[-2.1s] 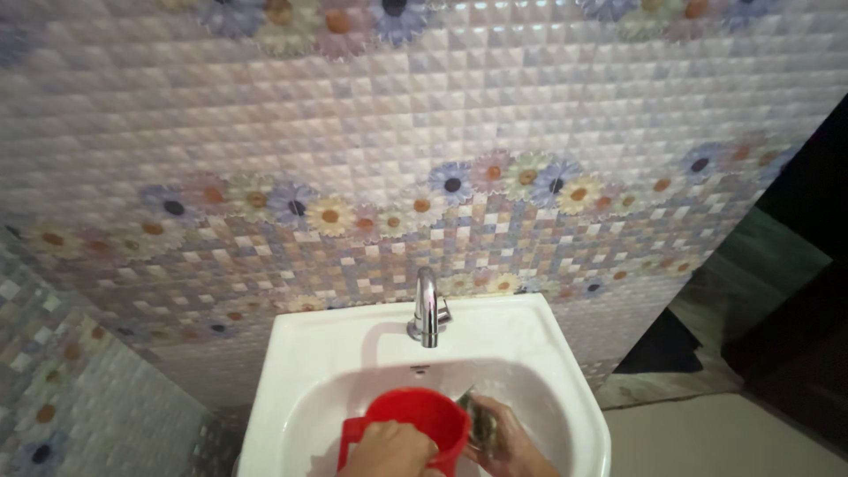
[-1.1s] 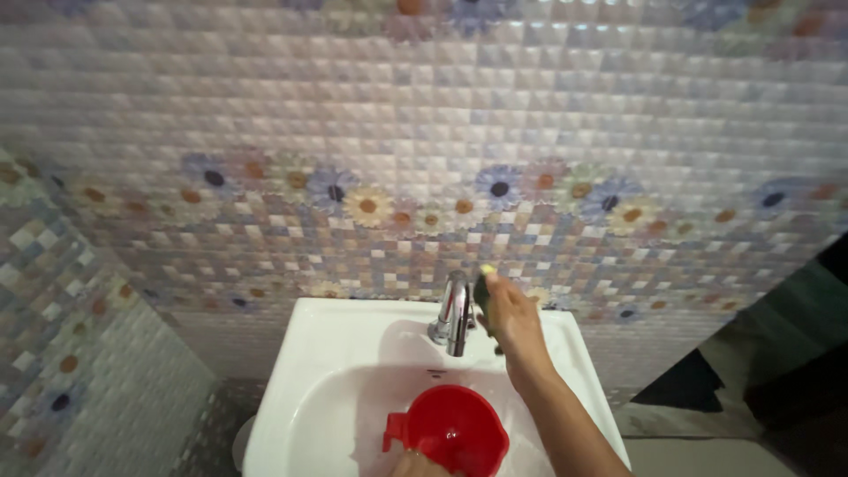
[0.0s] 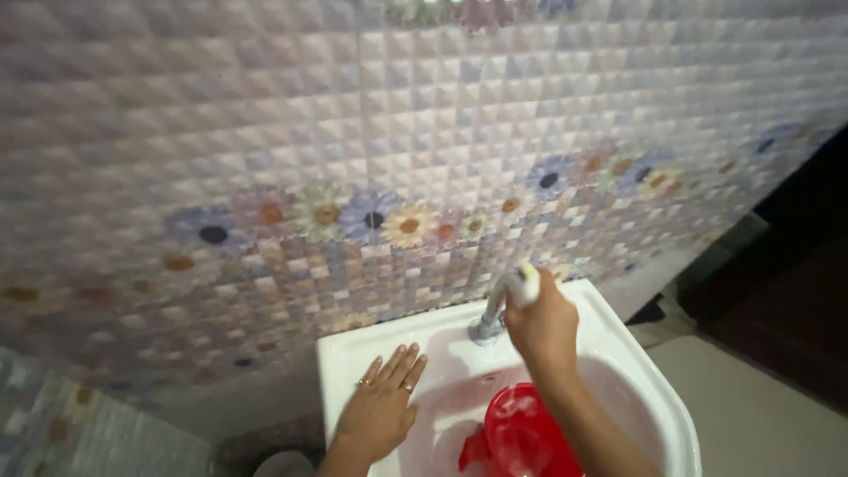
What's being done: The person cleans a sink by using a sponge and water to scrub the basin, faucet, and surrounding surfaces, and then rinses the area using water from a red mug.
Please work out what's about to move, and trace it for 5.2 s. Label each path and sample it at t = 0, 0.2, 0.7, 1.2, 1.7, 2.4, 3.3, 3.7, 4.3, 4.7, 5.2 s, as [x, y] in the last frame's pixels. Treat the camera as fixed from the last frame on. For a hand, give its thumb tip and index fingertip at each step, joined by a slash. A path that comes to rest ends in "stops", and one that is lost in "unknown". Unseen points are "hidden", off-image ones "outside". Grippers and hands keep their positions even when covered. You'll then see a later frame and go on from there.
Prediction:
yellow and green sponge: [526, 282] [526, 307] [507, 292] [491, 279] [557, 350] hidden [570, 312] [496, 355] [498, 353] [553, 330] [565, 342]
left hand: [416, 410]/[422, 358] [422, 410]/[433, 356] [431, 409]/[442, 355] [436, 407]/[447, 345] [437, 404]/[448, 341] [443, 403]/[453, 341] stops
right hand: [505, 293]/[524, 279] [508, 307]/[533, 288] [493, 297]/[494, 286] [489, 299]/[499, 292] [526, 350]/[543, 332] [502, 306]/[498, 283] [582, 337]/[578, 301] [527, 381]/[512, 353] [510, 360]/[507, 335] [561, 354]/[556, 315] [573, 358]/[564, 328]

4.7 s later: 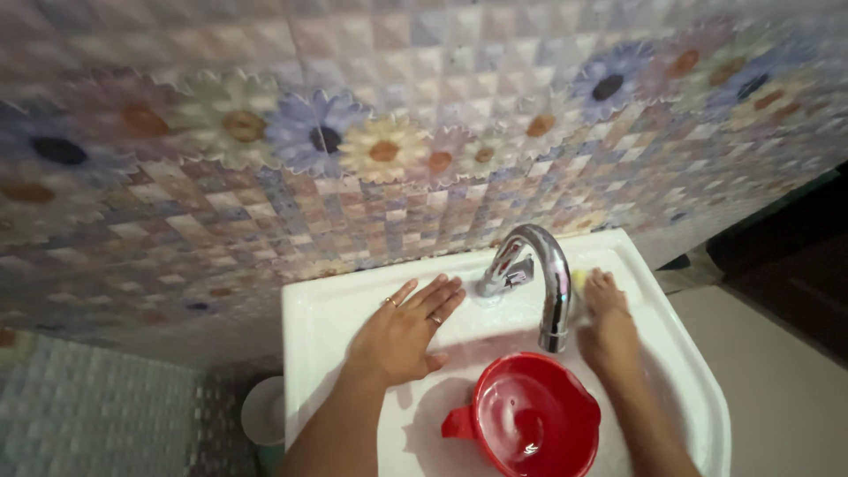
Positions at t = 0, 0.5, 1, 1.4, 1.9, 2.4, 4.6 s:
yellow and green sponge: [582, 286] [595, 302] [580, 303] [585, 285] [591, 264] [608, 277] [550, 291]
right hand: [588, 315]/[586, 270] [602, 322]/[596, 286] [580, 333]/[576, 300] [555, 286]/[552, 287] [578, 294]/[590, 256] [607, 310]/[614, 274] [577, 337]/[561, 294]

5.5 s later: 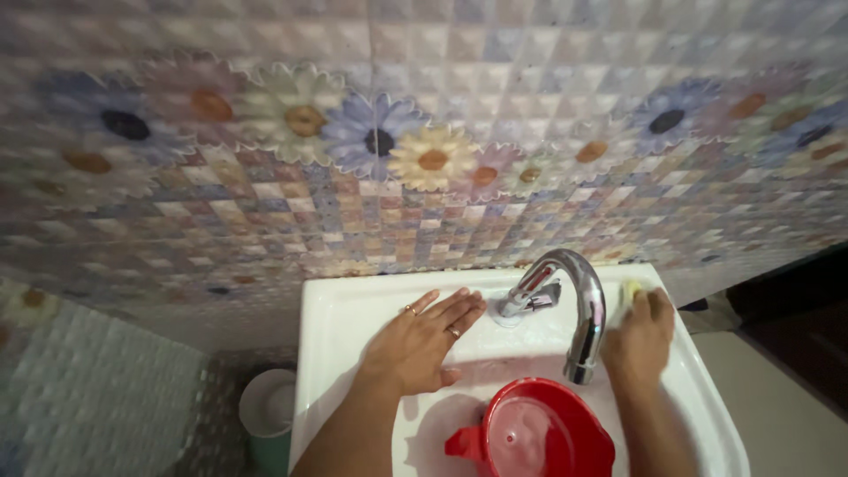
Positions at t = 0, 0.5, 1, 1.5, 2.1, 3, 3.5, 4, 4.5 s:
yellow and green sponge: [632, 293] [614, 311] hidden hidden [412, 298] [481, 266] [480, 268] [434, 302] [407, 305]
left hand: [457, 378]/[480, 302] [459, 378]/[482, 305] [458, 382]/[482, 309] [445, 371]/[478, 336] [349, 333]/[384, 308] [373, 311]/[393, 272] [365, 301]/[386, 269] [363, 302]/[380, 263] [358, 302]/[376, 261]
right hand: [626, 316]/[632, 289] [608, 344]/[610, 314] [556, 341]/[557, 318] [511, 449]/[512, 427] [407, 340]/[421, 292] [432, 294]/[477, 265] [443, 305]/[481, 266] [404, 333]/[430, 291] [396, 352]/[396, 307]

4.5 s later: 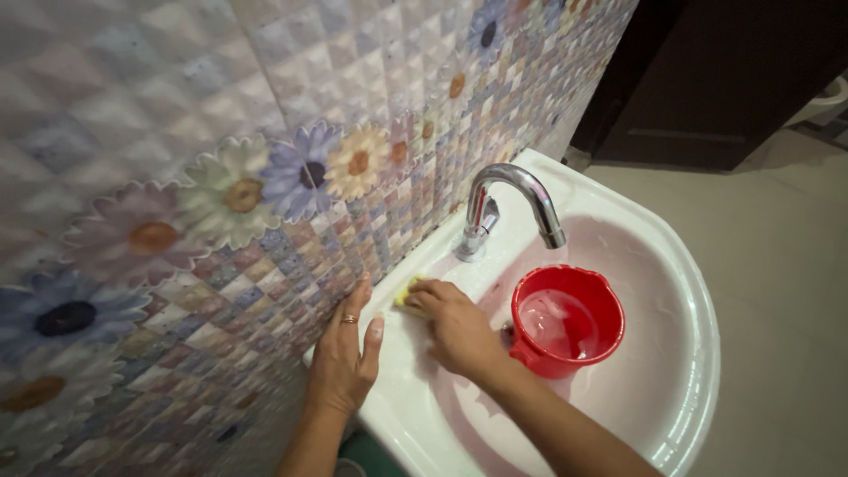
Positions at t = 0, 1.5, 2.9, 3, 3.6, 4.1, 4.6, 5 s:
yellow and green sponge: [411, 295] [423, 258] [320, 350] [335, 342] [374, 319] [401, 314] [382, 358] [396, 385]
left hand: [376, 320]/[363, 280] [350, 342]/[352, 312] [372, 397]/[338, 404] [369, 395]/[335, 402] [356, 371]/[347, 386] [354, 372]/[336, 388] [333, 377]/[316, 371] [319, 398]/[351, 368]
right hand: [429, 336]/[404, 303] [422, 311]/[408, 263] [362, 396]/[318, 358] [370, 394]/[332, 352] [404, 358]/[376, 323] [422, 359]/[391, 324] [404, 421]/[363, 382] [407, 454]/[380, 410]

